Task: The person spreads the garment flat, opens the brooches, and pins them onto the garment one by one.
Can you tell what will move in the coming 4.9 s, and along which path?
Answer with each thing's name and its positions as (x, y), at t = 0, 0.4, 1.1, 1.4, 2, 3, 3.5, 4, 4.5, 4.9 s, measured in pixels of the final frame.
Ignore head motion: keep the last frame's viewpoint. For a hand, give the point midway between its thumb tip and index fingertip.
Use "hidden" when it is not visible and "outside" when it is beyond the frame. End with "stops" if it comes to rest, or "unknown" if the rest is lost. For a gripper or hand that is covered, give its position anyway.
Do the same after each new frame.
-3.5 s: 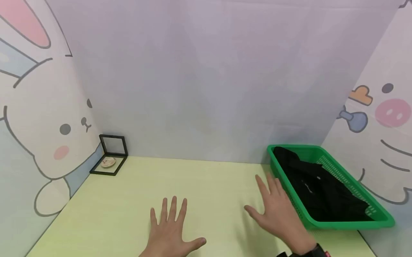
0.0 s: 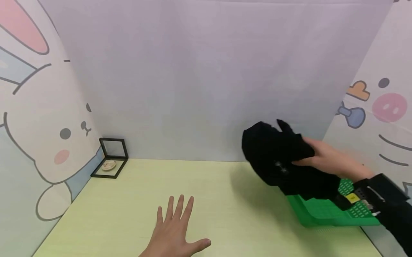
black button-up shirt: (283, 163) (241, 186) (210, 208) (211, 212) (213, 220) (204, 218) (204, 226) (206, 230) (209, 228) (202, 224)
right hand: (296, 148) (250, 168) (217, 215) (218, 238) (218, 210) (241, 206) (237, 212) (256, 226) (242, 235) (227, 218)

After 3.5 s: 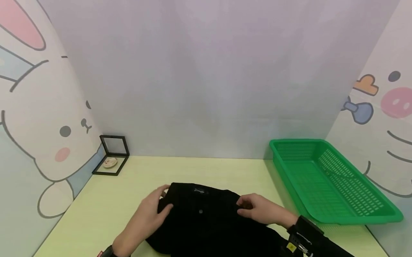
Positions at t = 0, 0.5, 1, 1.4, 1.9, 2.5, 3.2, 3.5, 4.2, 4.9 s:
black button-up shirt: (205, 225) (206, 228) (210, 227) (203, 223) (197, 212) (200, 209) (195, 210) (194, 209) (201, 209) (207, 205)
left hand: (174, 194) (168, 216) (191, 238) (182, 215) (165, 192) (187, 208) (165, 184) (170, 196) (194, 215) (167, 198)
right hand: (238, 210) (257, 224) (243, 234) (228, 216) (241, 189) (222, 215) (222, 221) (223, 223) (231, 203) (246, 191)

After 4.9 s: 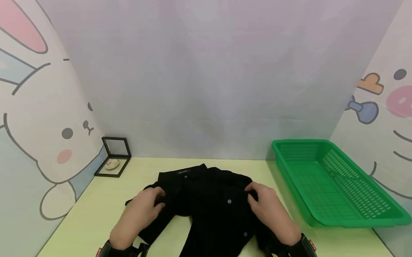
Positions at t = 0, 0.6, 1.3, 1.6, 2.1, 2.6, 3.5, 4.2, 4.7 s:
left hand: (169, 200) (215, 238) (208, 227) (179, 196) (187, 212) (193, 224) (182, 196) (188, 210) (185, 217)
right hand: (249, 193) (223, 213) (236, 204) (233, 208) (229, 226) (242, 211) (225, 223) (244, 188) (224, 214)

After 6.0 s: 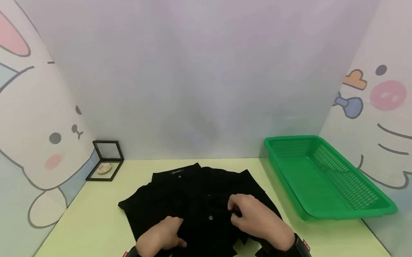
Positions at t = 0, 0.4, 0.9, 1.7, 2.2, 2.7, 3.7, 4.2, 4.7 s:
left hand: (188, 237) (186, 236) (184, 235) (170, 213) (170, 200) (149, 189) (144, 215) (129, 238) (103, 240)
right hand: (233, 214) (227, 223) unknown

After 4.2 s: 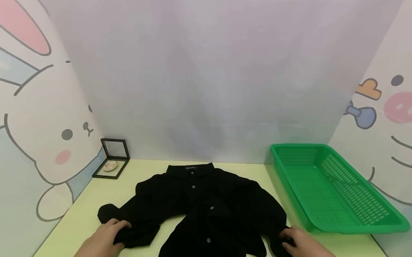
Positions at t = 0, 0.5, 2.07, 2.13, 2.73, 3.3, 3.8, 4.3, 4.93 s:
left hand: (131, 237) (106, 237) (175, 223) (174, 219) (170, 202) (170, 203) (160, 196) (165, 209) (184, 230)
right hand: (281, 241) (296, 246) (241, 209) (239, 210) unknown

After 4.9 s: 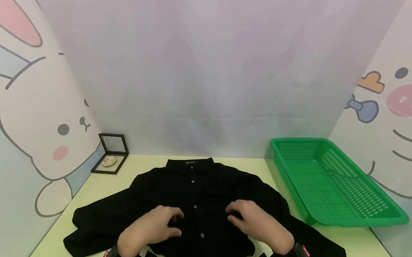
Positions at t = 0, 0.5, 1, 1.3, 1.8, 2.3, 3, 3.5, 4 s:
left hand: (185, 225) (185, 231) (187, 225) (185, 223) (187, 224) (184, 223) (185, 217) (179, 215) (172, 213)
right hand: (230, 217) (231, 233) (231, 234) (230, 229) (230, 225) (235, 228) (227, 226) (232, 222) (244, 201)

